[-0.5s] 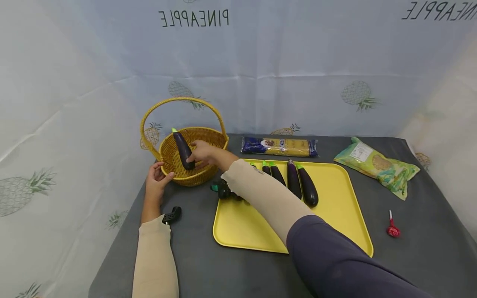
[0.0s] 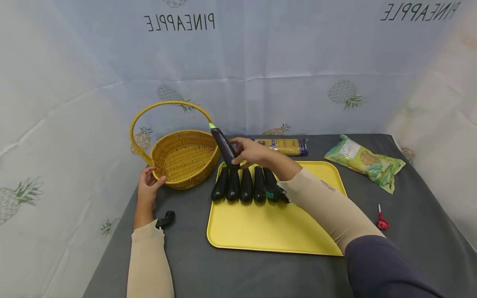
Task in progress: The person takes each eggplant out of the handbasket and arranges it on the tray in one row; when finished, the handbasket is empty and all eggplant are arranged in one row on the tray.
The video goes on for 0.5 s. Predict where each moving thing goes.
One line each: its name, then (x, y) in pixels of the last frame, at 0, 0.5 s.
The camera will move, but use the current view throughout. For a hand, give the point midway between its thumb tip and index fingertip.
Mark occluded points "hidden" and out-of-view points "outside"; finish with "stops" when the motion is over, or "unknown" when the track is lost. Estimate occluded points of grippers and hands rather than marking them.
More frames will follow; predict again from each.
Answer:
dark purple eggplant with green stem: (225, 147) (289, 159)
right hand: (229, 152) (290, 165)

